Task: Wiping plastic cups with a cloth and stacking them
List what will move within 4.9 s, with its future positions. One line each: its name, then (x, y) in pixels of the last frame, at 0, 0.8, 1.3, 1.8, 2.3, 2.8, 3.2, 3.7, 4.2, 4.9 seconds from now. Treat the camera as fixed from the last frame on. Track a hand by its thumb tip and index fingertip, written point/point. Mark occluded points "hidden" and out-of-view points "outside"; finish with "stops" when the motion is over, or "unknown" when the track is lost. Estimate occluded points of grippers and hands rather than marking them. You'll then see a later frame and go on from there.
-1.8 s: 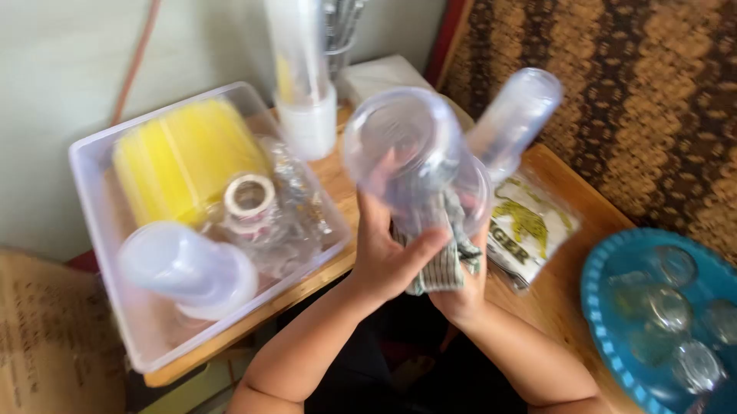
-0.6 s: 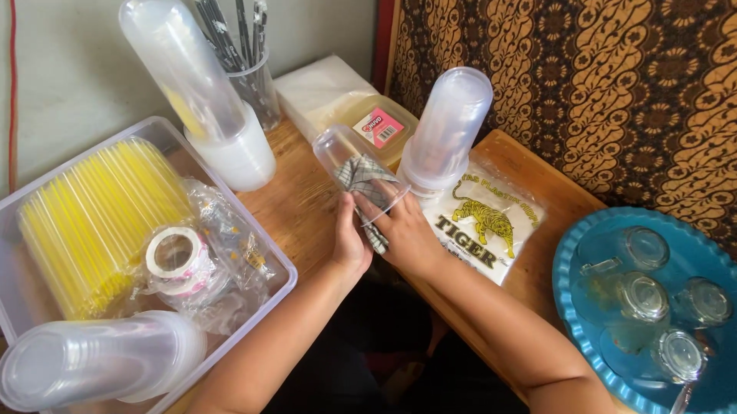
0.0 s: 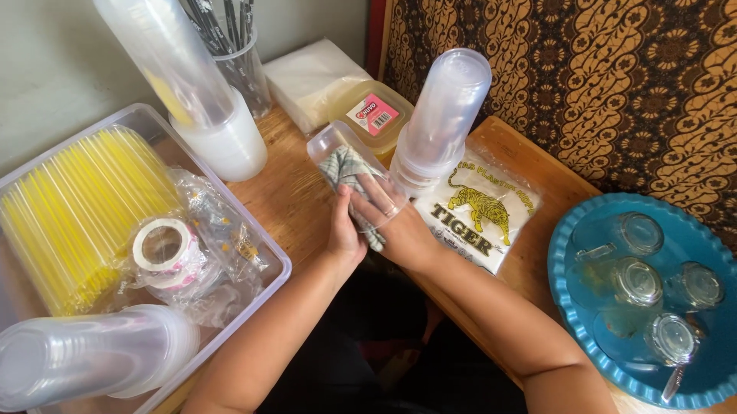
clear plastic cup: (355, 173) (356, 178) (352, 187) (359, 185) (354, 190) (364, 187) (356, 191) (365, 189) (358, 193) (364, 195)
checkered cloth: (355, 190) (353, 201) (366, 209) (353, 198) (362, 213) (357, 200) (364, 209) (357, 202) (365, 208) (359, 207)
left hand: (343, 181)/(359, 170) (326, 187)/(361, 168) (323, 196)/(369, 167) (355, 182)/(386, 173) (317, 190)/(372, 173) (336, 176)/(377, 171) (319, 188)/(377, 170) (345, 177)/(364, 168) (330, 199)/(379, 175) (341, 191)/(378, 170)
right hand: (361, 223)/(348, 193) (344, 254)/(345, 192) (386, 205)/(363, 183) (347, 275)/(345, 195) (377, 265)/(349, 187) (355, 278)/(345, 192) (395, 220)/(365, 176) (345, 274)/(348, 185) (376, 251)/(363, 177) (355, 265)/(348, 195)

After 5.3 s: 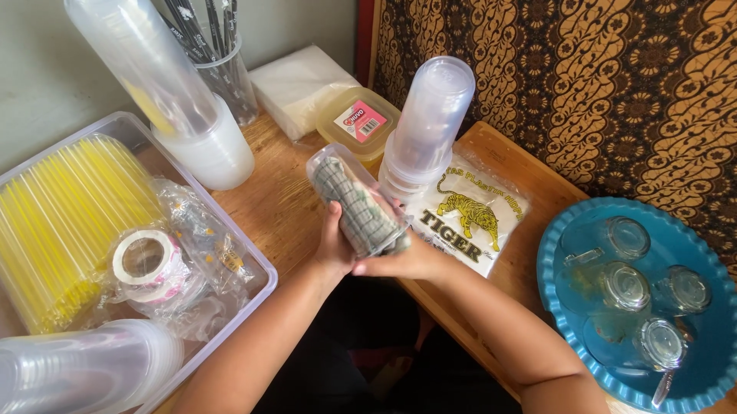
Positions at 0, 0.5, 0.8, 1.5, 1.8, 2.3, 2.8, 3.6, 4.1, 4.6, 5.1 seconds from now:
clear plastic cup: (355, 195) (353, 193) (354, 187) (352, 188) (340, 185) (336, 184) (325, 184) (325, 174) (313, 201) (314, 184) (307, 201)
checkered cloth: (359, 209) (348, 209) (353, 209) (348, 221) (349, 226) (396, 256) (366, 218) (377, 211) (377, 220) (362, 230) (379, 225)
left hand: (331, 202)/(379, 185) (331, 191)/(366, 177) (324, 187)/(361, 164) (331, 189)/(360, 174) (323, 186)/(342, 172) (313, 182)/(339, 174) (311, 185)/(323, 159) (309, 194)/(323, 174) (298, 222)/(335, 180) (311, 220)/(342, 177) (299, 240)/(327, 179)
right hand: (360, 249)/(354, 182) (339, 260)/(336, 198) (337, 259)/(340, 188) (343, 270)/(338, 190) (374, 252)/(336, 213) (409, 282)/(393, 249) (384, 244)/(354, 224) (383, 236)/(378, 220) (378, 257)/(370, 224) (360, 259)/(359, 250) (372, 252)/(368, 227)

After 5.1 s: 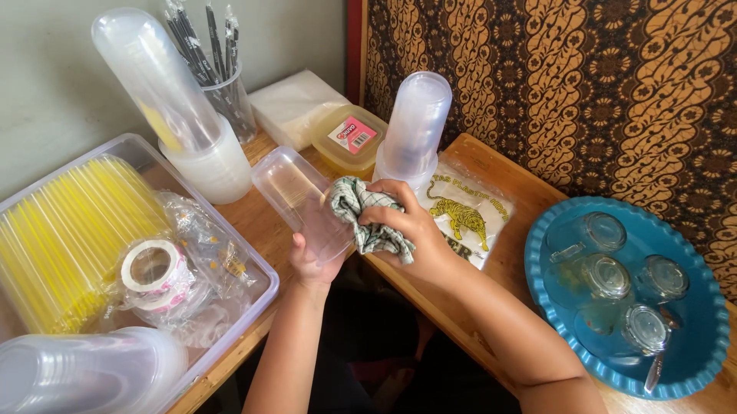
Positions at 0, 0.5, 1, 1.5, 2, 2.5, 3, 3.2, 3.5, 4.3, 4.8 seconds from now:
clear plastic cup: (302, 202) (300, 193) (304, 195) (302, 198) (310, 184) (310, 193) (306, 184) (307, 188) (302, 197) (305, 192) (320, 193)
checkered cloth: (368, 219) (348, 228) (365, 220) (363, 220) (354, 217) (363, 216) (352, 223) (350, 224) (364, 215) (362, 226) (348, 245)
left hand: (295, 237)/(320, 183) (303, 225)/(316, 193) (288, 231)/(328, 184) (288, 235)/(331, 197) (307, 208)/(318, 180) (296, 213)/(321, 181) (290, 222)/(312, 179) (310, 212)/(327, 186) (282, 230)/(322, 180) (294, 232)/(324, 185) (303, 221)/(344, 181)
right hand: (363, 245)/(358, 219) (352, 254)/(348, 248) (366, 242)/(365, 225) (360, 251)/(355, 224) (363, 235)/(353, 232) (358, 244)/(352, 221) (354, 246)/(349, 240) (354, 247)/(349, 236) (359, 245)/(356, 218) (358, 257)/(354, 229) (355, 262)/(349, 261)

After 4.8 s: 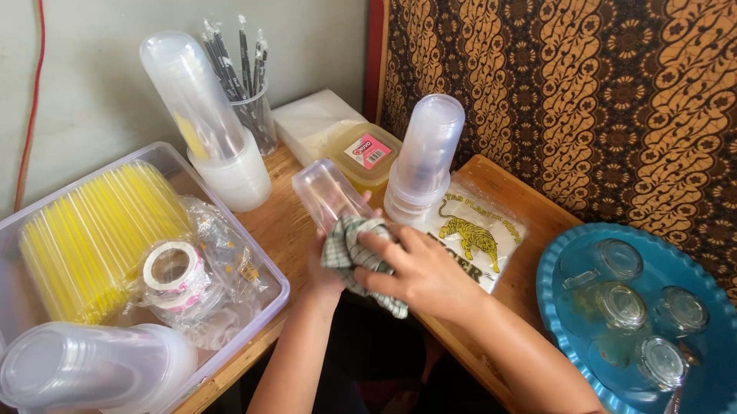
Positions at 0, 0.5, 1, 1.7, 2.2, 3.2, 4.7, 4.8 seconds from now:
clear plastic cup: (335, 207) (320, 214) (349, 200) (349, 214) (363, 223) (371, 225) (348, 209) (333, 213)
checkered cloth: (359, 258) (374, 236) (362, 259) (392, 227) (379, 227) (387, 224) (362, 240) (365, 235)
left hand: (318, 234)/(358, 197) (308, 239)/(326, 189) (330, 228)/(349, 192) (388, 253)/(352, 188) (386, 234)/(357, 200) (395, 247)/(365, 197) (371, 225)/(354, 190) (365, 225)/(349, 191)
right hand: (365, 275)/(360, 274) (372, 267)/(370, 240) (373, 280)/(364, 276) (385, 251)/(385, 222) (385, 261)/(369, 224) (394, 258)/(385, 214) (365, 268)/(357, 248) (368, 274)/(358, 239)

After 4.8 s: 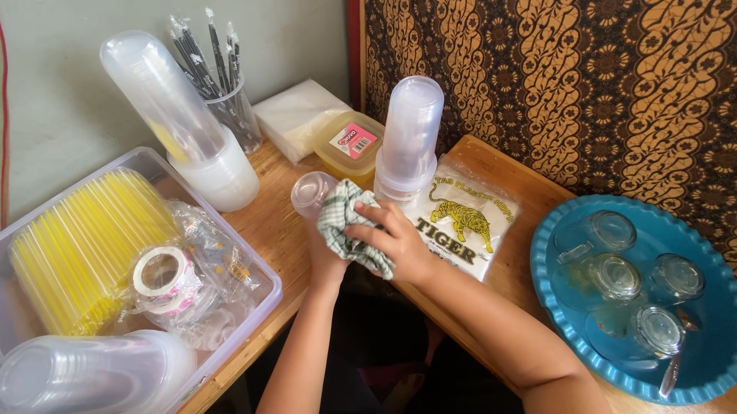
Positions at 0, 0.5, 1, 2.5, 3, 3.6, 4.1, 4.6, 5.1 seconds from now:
clear plastic cup: (322, 205) (329, 207) (309, 208) (418, 89) (415, 118) (416, 121) (399, 135) stops
checkered cloth: (351, 225) (396, 208) (360, 219) (329, 240) (328, 237) (328, 237) (323, 241) (348, 242) (327, 246)
clear plastic cup: (81, 374) (81, 374) (81, 374) (81, 374) (81, 374) (81, 374) (81, 374) (81, 374) (65, 359)
left hand: (356, 215)/(337, 182) (354, 221)/(315, 189) (295, 223)/(315, 194) (436, 130)/(386, 73) (432, 154)/(386, 105) (434, 155)/(382, 100) (329, 262)/(292, 222) (91, 370)/(61, 388) (140, 382)/(47, 360)
right hand: (357, 265)/(346, 230) (394, 219)/(382, 184) (369, 244)/(354, 207) (344, 269)/(341, 253) (343, 263)/(337, 251) (345, 259)/(338, 253) (326, 267)/(318, 241) (357, 264)/(339, 241) (340, 264)/(317, 245)

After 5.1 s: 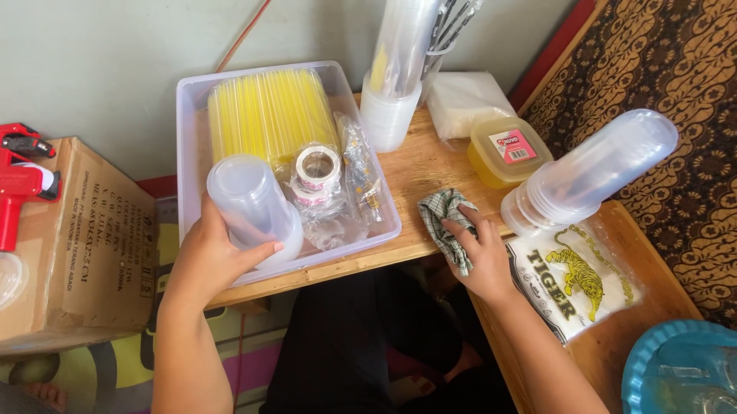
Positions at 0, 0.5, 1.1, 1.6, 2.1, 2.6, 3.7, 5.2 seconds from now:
checkered cloth: (448, 227) (444, 224) (446, 224) (445, 224) (452, 225) (483, 220) (532, 226) (504, 214)
clear plastic cup: (250, 204) (231, 201) (222, 196) (151, 169) (321, 286) (470, 186) (479, 167) (500, 195)
left hand: (277, 252)/(224, 197) (273, 250)/(208, 192) (267, 237)/(197, 187) (242, 210)/(143, 154) (363, 284)/(267, 212) (509, 222)/(463, 167) (456, 165)/(494, 168) (473, 190)/(520, 182)
right hand: (448, 248)/(443, 221) (446, 247)/(439, 221) (447, 247)/(442, 221) (452, 255)/(444, 222) (440, 248)/(441, 221) (478, 233)/(491, 211) (524, 237)/(546, 226) (518, 235)/(515, 189)

